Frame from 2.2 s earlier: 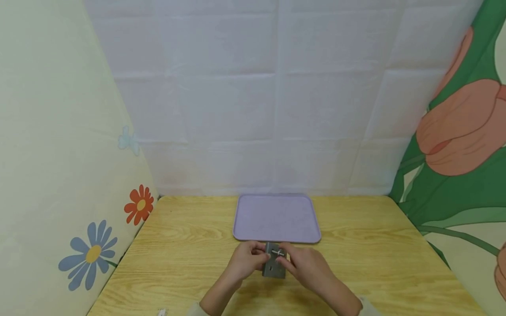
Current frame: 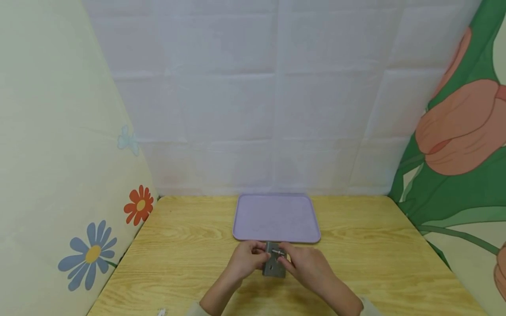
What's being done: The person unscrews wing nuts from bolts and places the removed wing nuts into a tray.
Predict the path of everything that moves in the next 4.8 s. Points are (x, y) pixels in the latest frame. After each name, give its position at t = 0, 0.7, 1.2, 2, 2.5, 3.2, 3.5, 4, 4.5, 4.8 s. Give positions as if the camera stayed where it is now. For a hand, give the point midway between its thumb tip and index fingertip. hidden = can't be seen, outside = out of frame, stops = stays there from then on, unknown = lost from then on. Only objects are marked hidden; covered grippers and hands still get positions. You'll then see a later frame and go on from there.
right hand: (281, 256) (285, 253) (281, 258) (280, 256) (288, 248) (285, 258) (285, 259) (280, 259) (280, 254) (285, 253)

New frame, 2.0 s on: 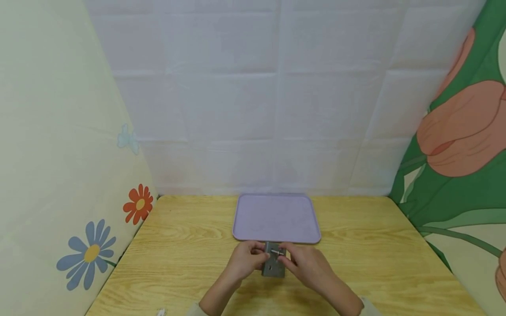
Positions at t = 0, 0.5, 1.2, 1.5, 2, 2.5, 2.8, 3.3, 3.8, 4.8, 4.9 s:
right hand: (281, 257) (288, 249) (285, 259) (285, 260) (281, 259) (281, 254) (286, 254) (285, 256) (280, 259) (284, 251) (286, 253)

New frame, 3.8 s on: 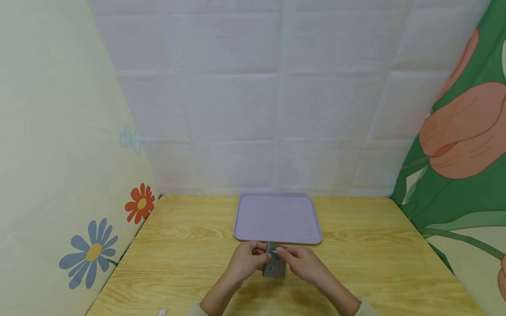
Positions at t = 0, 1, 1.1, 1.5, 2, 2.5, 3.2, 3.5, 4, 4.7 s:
right hand: (281, 259) (286, 251) (287, 253) (284, 258) (285, 258) (281, 259) (286, 250) (286, 254) (283, 260) (283, 259)

